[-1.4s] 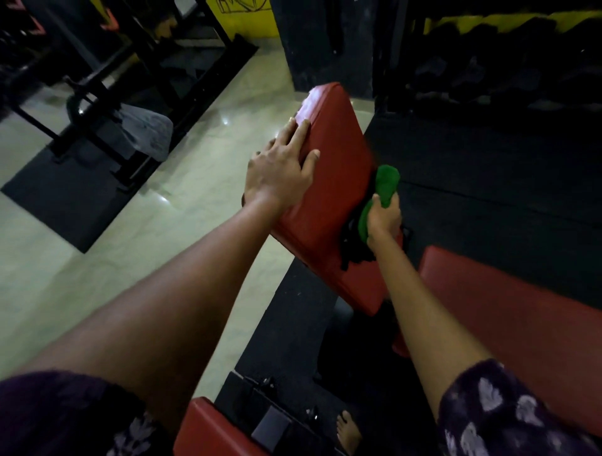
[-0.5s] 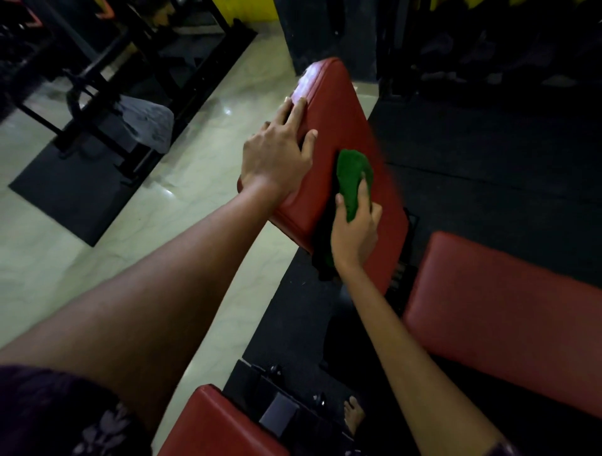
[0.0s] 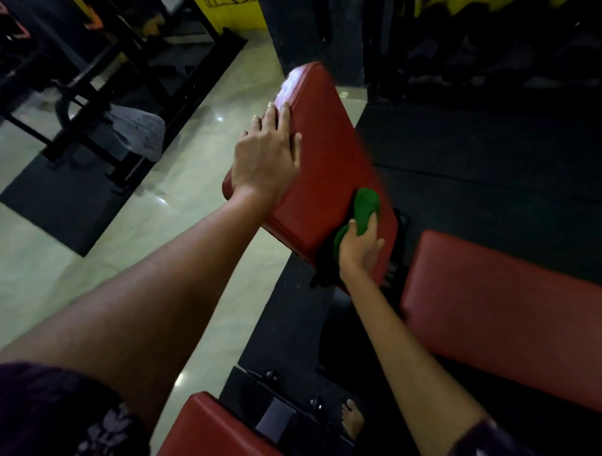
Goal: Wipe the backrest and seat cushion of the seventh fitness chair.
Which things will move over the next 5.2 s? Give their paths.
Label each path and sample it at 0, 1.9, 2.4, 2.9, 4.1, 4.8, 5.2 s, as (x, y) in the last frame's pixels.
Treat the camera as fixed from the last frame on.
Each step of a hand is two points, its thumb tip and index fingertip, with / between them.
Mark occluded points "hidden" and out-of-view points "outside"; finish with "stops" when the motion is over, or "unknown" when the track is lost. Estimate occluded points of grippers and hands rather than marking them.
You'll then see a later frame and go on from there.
green towel with black trim: (355, 224) (380, 218) (385, 250) (390, 280) (374, 194) (330, 95) (325, 95)
left hand: (296, 135)/(280, 102) (340, 168)/(319, 117) unknown
right hand: (354, 225)/(373, 216) (384, 213)/(398, 206) unknown

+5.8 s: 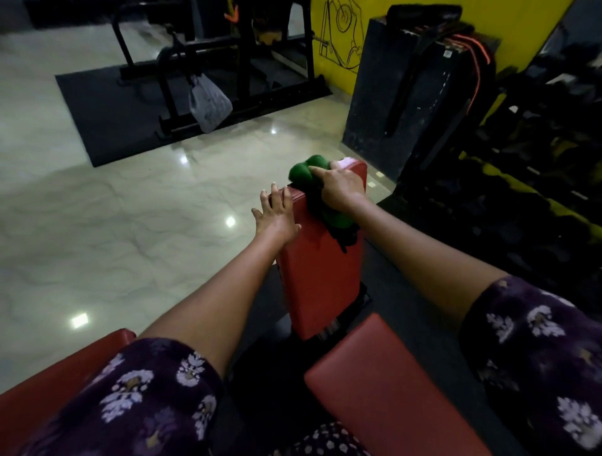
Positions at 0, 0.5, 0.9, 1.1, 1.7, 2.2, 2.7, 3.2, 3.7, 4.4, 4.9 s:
green towel with black trim: (324, 193) (372, 175) (372, 190) (373, 184) (367, 227) (362, 238) (363, 261) (360, 278) (369, 212) (352, 171) (339, 181)
left hand: (298, 224)/(282, 185) (310, 220)/(281, 192) (346, 184)/(333, 162) (359, 170)/(352, 152) (359, 171)/(346, 163) (358, 167)/(346, 155) (359, 168)/(347, 156) (358, 172)/(346, 160) (363, 171)/(346, 166) (323, 200)/(294, 189) (309, 213)/(288, 189)
right hand: (324, 182)/(310, 165) (367, 163)/(361, 151) (372, 174)/(365, 168) (375, 177)/(367, 164) (371, 218)/(362, 215) (369, 231)/(359, 229) (370, 248)/(358, 253) (362, 261)/(355, 268) (371, 199)/(368, 200) (349, 162)/(347, 153) (321, 170)/(322, 155)

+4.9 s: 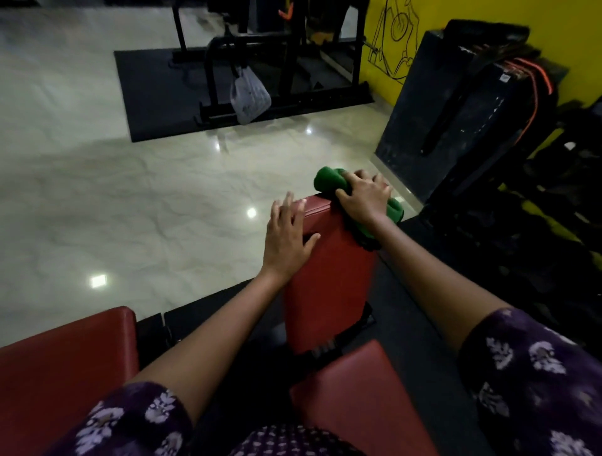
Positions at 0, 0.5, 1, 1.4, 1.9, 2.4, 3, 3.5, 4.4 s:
green towel with black trim: (356, 202) (310, 219) (315, 218) (304, 219) (288, 217) (297, 253) (297, 273) (301, 311) (305, 297)
left hand: (316, 233)/(299, 203) (304, 253)/(270, 231) (302, 259)/(271, 238) (297, 273)/(269, 249) (300, 299)/(276, 271) (308, 325)/(277, 298) (308, 328)/(281, 307) (312, 346)/(286, 325) (299, 334)/(286, 308)
right hand: (337, 188)/(343, 172) (301, 204)/(302, 184) (299, 197)/(305, 180) (289, 211)/(289, 187) (276, 230)/(269, 209) (278, 266)/(265, 252) (277, 284)/(267, 273) (283, 324)/(277, 314) (292, 303)/(281, 295)

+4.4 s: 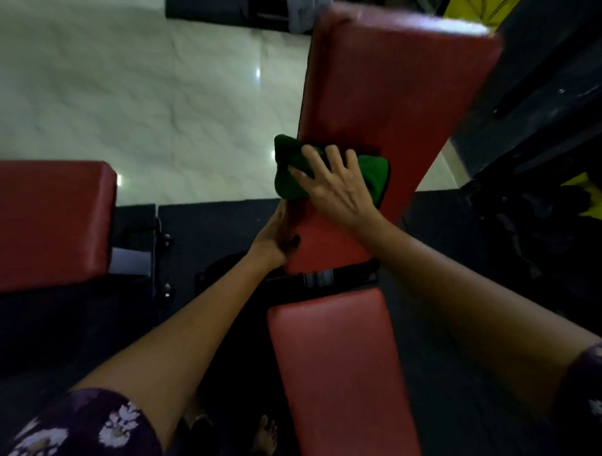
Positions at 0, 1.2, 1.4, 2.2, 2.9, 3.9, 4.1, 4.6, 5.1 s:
green towel with black trim: (329, 171) (367, 108) (360, 154) (355, 174) (347, 146) (343, 210) (344, 238) (384, 213) (356, 188)
left hand: (301, 231)/(294, 193) (442, 17)/outside (440, 19)/outside (437, 27)/outside (477, 26)/outside (469, 51)/outside (473, 49)/outside (472, 46)/outside (466, 49)/(505, 1)
right hand: (308, 172)/(296, 160) (340, 118)/(378, 117) (367, 143)/(388, 166) (369, 162)/(384, 188) (350, 147)/(383, 159) (342, 205)/(357, 216) (343, 232)/(349, 244) (397, 203)/(402, 211) (366, 172)/(386, 176)

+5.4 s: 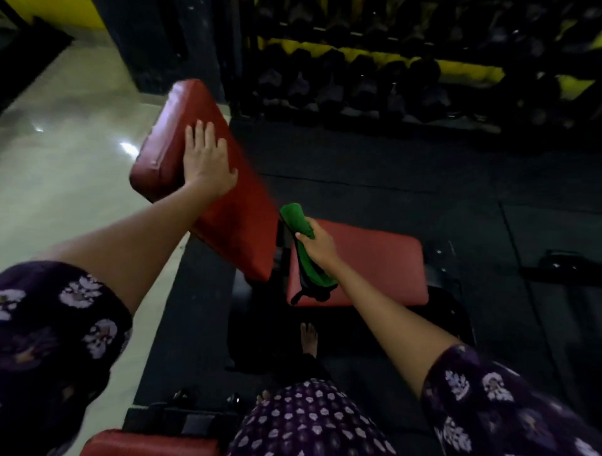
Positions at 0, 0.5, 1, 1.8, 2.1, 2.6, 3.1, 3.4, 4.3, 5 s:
green towel with black trim: (306, 249) (347, 282) (348, 265) (315, 246) (351, 238) (345, 256) (357, 272) (405, 257) (385, 305) (495, 286)
left hand: (235, 169)/(218, 137) (306, 277)/(294, 253) (311, 281)/(300, 268) (310, 282)/(301, 277) (310, 281)/(300, 275) (307, 281)/(297, 276) (313, 277)/(301, 272) (355, 273)/(345, 259) (352, 285)/(345, 273) (437, 246)/(434, 246)
right hand: (299, 235)/(300, 221) (341, 278)/(343, 259) (339, 268)/(334, 251) (311, 251)/(298, 243) (348, 236)/(348, 223) (339, 259)/(331, 247) (349, 273)/(346, 258) (399, 255)/(401, 241) (377, 303)/(383, 291) (482, 269)/(499, 273)

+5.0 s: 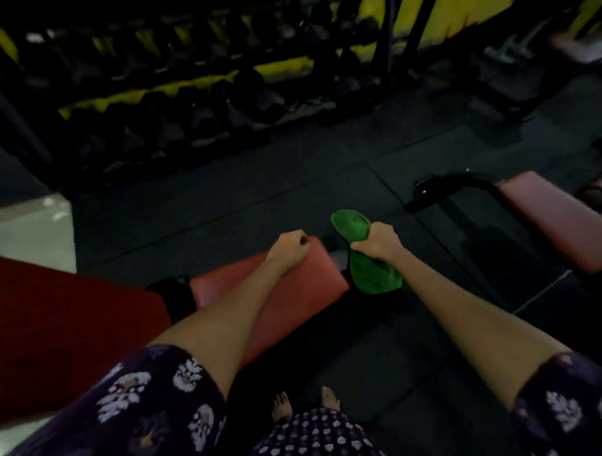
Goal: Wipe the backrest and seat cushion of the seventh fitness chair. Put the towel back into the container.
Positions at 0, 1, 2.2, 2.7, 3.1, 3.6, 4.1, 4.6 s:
green towel with black trim: (367, 254) outside outside outside outside hidden hidden hidden
left hand: (306, 244)/(305, 244) outside outside outside outside outside outside outside
right hand: (350, 246)/(366, 239) outside outside outside outside unknown

